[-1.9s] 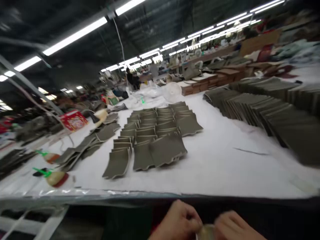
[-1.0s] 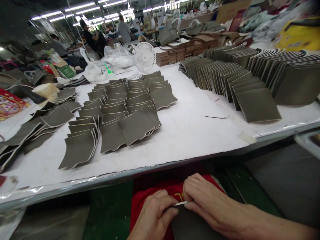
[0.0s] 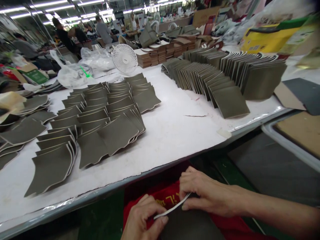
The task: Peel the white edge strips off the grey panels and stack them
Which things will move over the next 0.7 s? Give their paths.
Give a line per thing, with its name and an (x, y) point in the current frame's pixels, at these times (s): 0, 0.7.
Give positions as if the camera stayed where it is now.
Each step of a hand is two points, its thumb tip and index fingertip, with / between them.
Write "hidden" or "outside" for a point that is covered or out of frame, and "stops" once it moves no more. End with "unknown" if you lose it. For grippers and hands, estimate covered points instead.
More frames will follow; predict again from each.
left hand: (168, 215)/(168, 222) (180, 210)/(173, 216)

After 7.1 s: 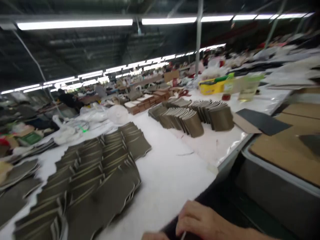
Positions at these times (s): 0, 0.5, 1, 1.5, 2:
grey panel with white edge: (170, 215) outside outside outside outside

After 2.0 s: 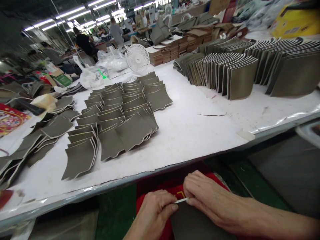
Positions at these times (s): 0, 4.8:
grey panel with white edge: (194, 223) (245, 82)
right hand: (189, 198)/(192, 205) (190, 66)/(188, 74)

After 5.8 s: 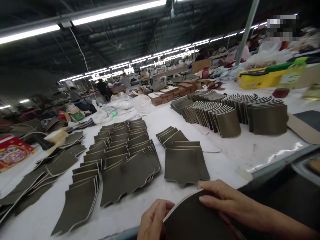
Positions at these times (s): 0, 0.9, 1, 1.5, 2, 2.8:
grey panel with white edge: (195, 220) outside outside outside outside outside
right hand: (198, 197)/(207, 204) outside outside outside outside outside

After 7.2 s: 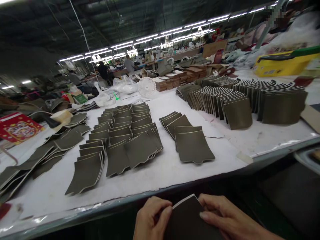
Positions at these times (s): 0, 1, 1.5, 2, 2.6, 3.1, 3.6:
grey panel with white edge: (189, 221) outside outside outside outside outside outside
left hand: (169, 206)/(173, 206) (180, 220)/(179, 225) (179, 221)/(179, 227) (180, 227)/(181, 235) (181, 231)/(184, 237) (177, 237)/outside (190, 233)/outside
right hand: (198, 212)/(197, 221) (190, 216)/(186, 220) (189, 220)/(188, 223) (187, 229)/(190, 226) (195, 236)/(191, 236) (192, 231)/(199, 238) (201, 234)/(198, 229)

